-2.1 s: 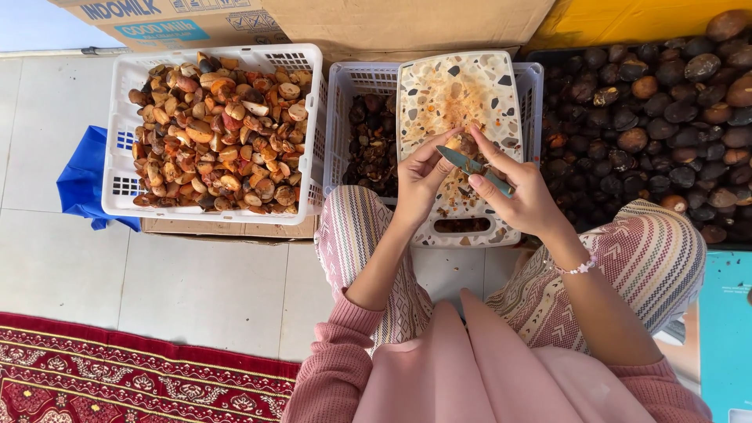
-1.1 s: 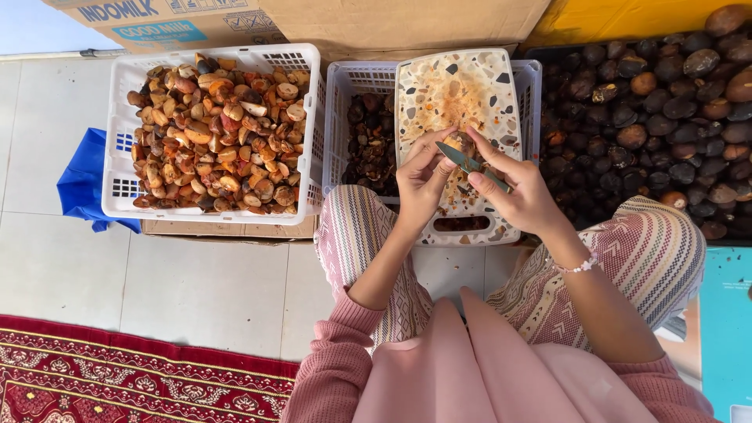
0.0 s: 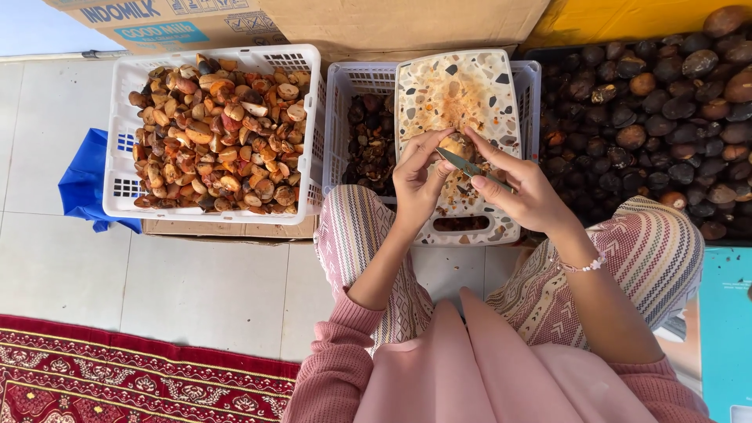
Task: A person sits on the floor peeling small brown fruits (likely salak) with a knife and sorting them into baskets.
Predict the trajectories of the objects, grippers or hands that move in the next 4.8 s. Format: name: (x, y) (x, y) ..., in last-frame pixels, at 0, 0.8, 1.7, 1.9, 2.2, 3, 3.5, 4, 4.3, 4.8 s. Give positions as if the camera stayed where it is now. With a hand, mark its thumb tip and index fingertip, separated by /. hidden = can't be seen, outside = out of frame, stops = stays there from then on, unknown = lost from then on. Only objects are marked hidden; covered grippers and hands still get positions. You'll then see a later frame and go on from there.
small teal paring knife: (475, 170) (469, 167) (474, 162) (479, 151) (478, 161) (482, 163) (487, 163) (492, 168) (472, 162) (471, 156)
round tan seed with brown skin: (456, 148) (452, 145) (458, 147) (462, 150) (463, 149) (466, 153) (469, 158) (468, 146) (459, 143) (453, 146)
left hand: (457, 158)/(447, 127) (447, 153)/(442, 123) (454, 157)/(450, 127) (456, 155)/(451, 126) (459, 157)/(453, 124) (460, 161)/(455, 131) (462, 162)/(453, 138) (472, 155)/(462, 125) (456, 154)/(448, 125) (453, 156)/(443, 129)
right hand: (473, 180)/(462, 127) (462, 172)/(460, 121) (468, 170)/(462, 128) (481, 161)/(471, 133) (478, 171)/(469, 131) (482, 172)/(476, 123) (484, 173)/(476, 145) (489, 147)/(475, 126) (469, 176)/(471, 124) (468, 165)/(463, 125)

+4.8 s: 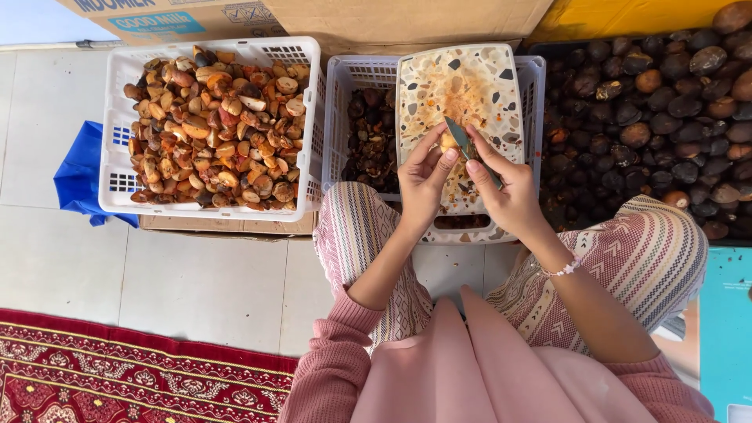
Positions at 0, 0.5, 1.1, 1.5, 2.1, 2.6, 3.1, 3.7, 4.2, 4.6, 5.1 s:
small teal paring knife: (474, 154) (504, 155) (477, 163) (478, 149) (470, 158) (480, 160) (480, 158) (479, 161) (481, 156) (491, 171) (478, 162)
left hand: (455, 154)/(445, 125) (450, 148)/(452, 120) (462, 156)/(453, 127) (461, 154)/(453, 126) (458, 151)/(450, 126) (456, 151)/(454, 130) (472, 156)/(459, 124) (470, 156)/(459, 124) stops
right hand: (470, 163)/(466, 123) (504, 137)/(500, 110) (471, 169)/(467, 120) (473, 155)/(469, 123) (467, 165)/(466, 122) (477, 150)/(470, 129) (477, 152)/(475, 125) (475, 155)/(475, 123) (476, 149)/(472, 126) (488, 146)/(472, 122) (472, 158)/(468, 123)

